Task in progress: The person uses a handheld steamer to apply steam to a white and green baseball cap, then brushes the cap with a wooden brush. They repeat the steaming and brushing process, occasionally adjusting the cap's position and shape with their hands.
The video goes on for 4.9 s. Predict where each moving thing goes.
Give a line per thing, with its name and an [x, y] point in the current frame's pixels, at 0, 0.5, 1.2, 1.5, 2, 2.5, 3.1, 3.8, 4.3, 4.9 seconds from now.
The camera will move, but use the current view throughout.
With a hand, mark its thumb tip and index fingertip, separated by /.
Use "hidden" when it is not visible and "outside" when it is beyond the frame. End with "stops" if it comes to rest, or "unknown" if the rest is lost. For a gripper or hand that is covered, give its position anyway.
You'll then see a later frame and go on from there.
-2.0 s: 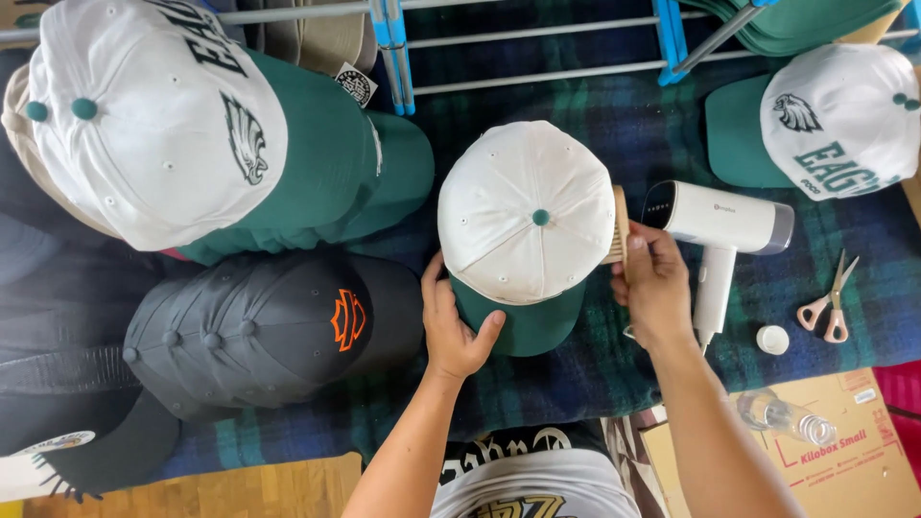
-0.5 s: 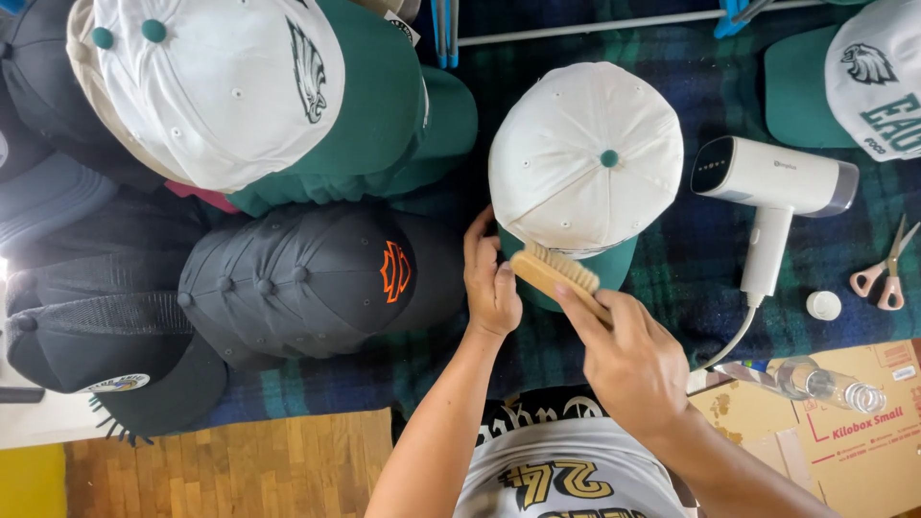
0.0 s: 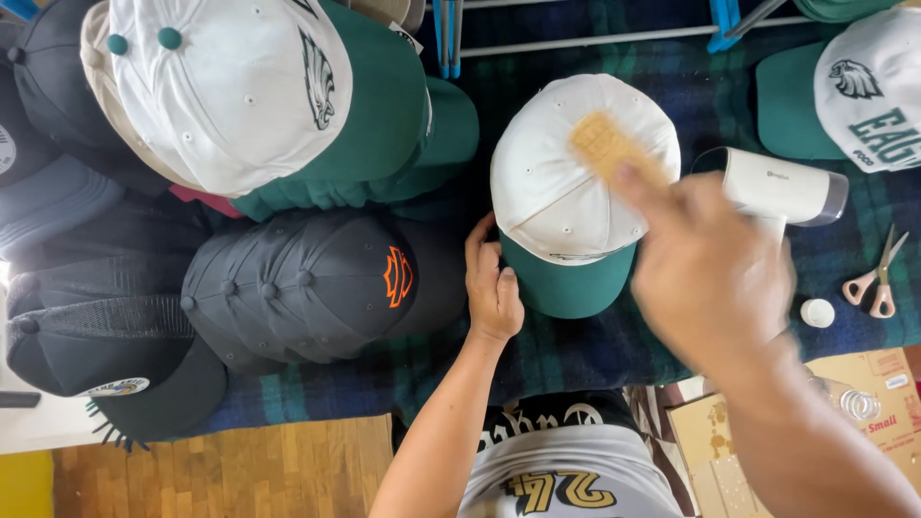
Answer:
white and green baseball cap: [583, 190] [580, 201] [583, 189] [587, 189] [562, 195] [556, 195] [569, 197] [577, 186] stops
wooden brush: [619, 158] [532, 122] [545, 75] [606, 69] [725, 182] [811, 170] [854, 188] [868, 152] [759, 175] [727, 188]
left hand: [503, 271]/[511, 257] [509, 265]/[511, 256] [510, 262]/[512, 255] [516, 261]/[516, 255] [511, 263]/[511, 267] [518, 263]/[513, 272] [537, 265]/[535, 234] [541, 248]/[537, 207] [534, 255]/[534, 222] [528, 256]/[526, 265]
right hand: [669, 214]/[624, 162] [593, 130]/[530, 106] [539, 64]/[550, 74] [638, 92]/[623, 94] [703, 199]/[704, 175] [724, 207]/[729, 175] [701, 216]/[708, 185] [695, 227]/[720, 190] [679, 236]/[693, 201] [679, 228]/[689, 198]

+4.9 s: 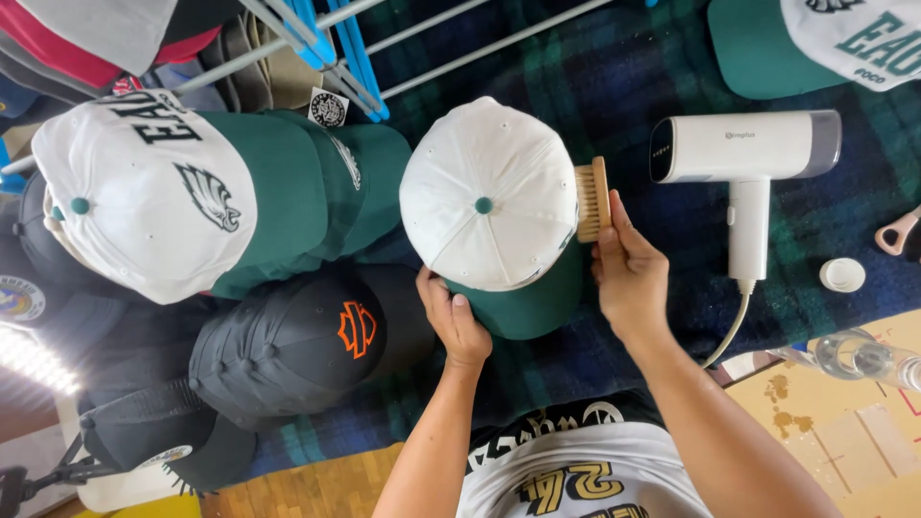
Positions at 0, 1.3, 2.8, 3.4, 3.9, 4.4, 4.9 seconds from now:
wooden brush: [596, 207] [467, 350] [631, 312] stops
white handheld steamer: [745, 151] [745, 151] [732, 239] [652, 281] [636, 298] [628, 304] [648, 287]
left hand: [454, 295]/[463, 299] [430, 319]/[440, 265] [478, 303]/[459, 290] [477, 307]/[463, 290] [479, 305]/[462, 282] stops
right hand: [611, 230]/[615, 195] [489, 342]/[461, 323] [660, 319]/[676, 294] [582, 343]/[598, 324] [578, 349]/[578, 329] [571, 354]/[573, 333] [580, 342]/[585, 325]

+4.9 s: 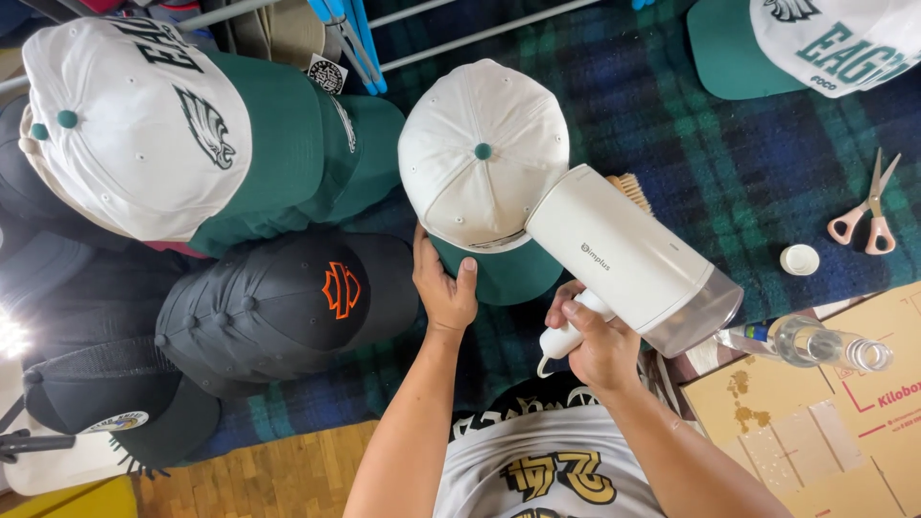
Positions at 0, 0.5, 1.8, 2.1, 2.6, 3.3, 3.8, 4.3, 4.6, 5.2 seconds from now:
white handheld steamer: [630, 260] [617, 270] [665, 156] [677, 158] [609, 284] [597, 287] [595, 288] [598, 289] [582, 306] [457, 324]
left hand: [473, 257]/[455, 239] [473, 256]/[456, 245] [471, 261]/[455, 247] [470, 262]/[454, 246] [470, 259]/[454, 236] [472, 260]/[454, 242] [469, 261]/[451, 244] [467, 262]/[447, 245] [464, 263]/[446, 250] [443, 264]/[449, 234]
right hand: [567, 304]/[573, 288] [556, 311]/[564, 297] [669, 191]/[639, 205] [687, 194]/[646, 194] [558, 312]/[557, 306] [546, 318]/[540, 307] [546, 318]/[553, 307] [550, 321]/[559, 311] [522, 341]/[543, 314] [509, 359]/[507, 335]

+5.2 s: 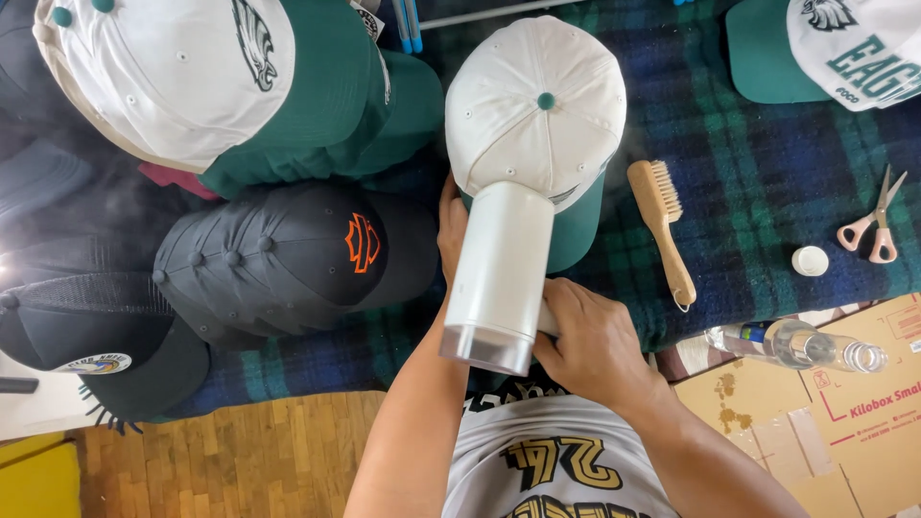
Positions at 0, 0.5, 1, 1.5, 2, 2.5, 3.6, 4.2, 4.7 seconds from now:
white handheld steamer: [499, 276] [480, 272] [479, 269] [525, 286] [488, 288] [481, 281] [678, 231] [657, 245] [654, 244]
left hand: [473, 226]/[476, 200] [465, 224]/[470, 201] [468, 216]/[474, 195] [459, 219]/[455, 188] [425, 64]/[456, 48] [408, 57]/[476, 62] [495, 234]/[482, 214] [491, 231]/[481, 214] [511, 238]/[477, 206]
right hand: [535, 326]/[537, 301] [503, 323]/[520, 297] [501, 325]/[519, 293] [561, 330]/[565, 310] [525, 339]/[529, 298] [516, 330]/[523, 294] [626, 273]/[628, 260] [603, 281]/[606, 271] [603, 282]/[606, 274]

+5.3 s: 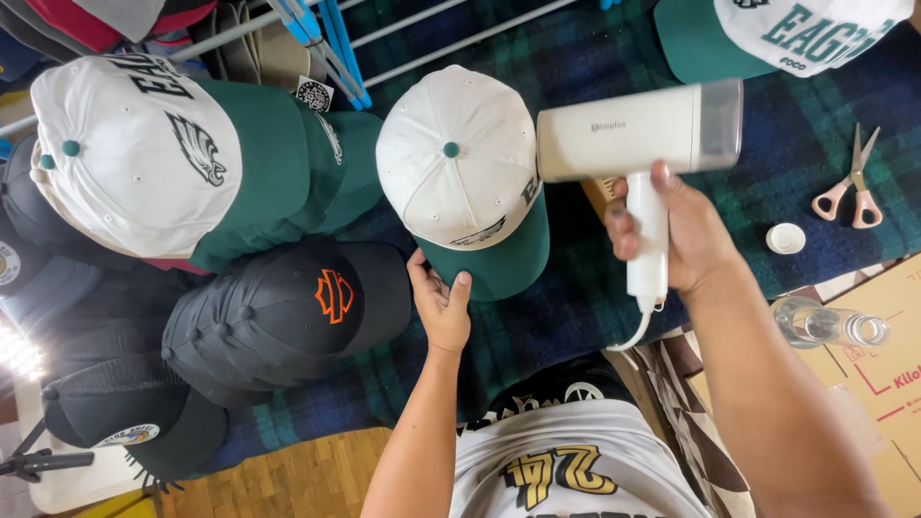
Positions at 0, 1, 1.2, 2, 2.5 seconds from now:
white handheld steamer: [640, 134] [618, 85] [639, 89] [509, 74] [502, 63]
right hand: [657, 171]/[619, 193] [644, 104]/[622, 148] [665, 131]/[636, 164] [528, 147]/[528, 145] [519, 125]/[518, 123]

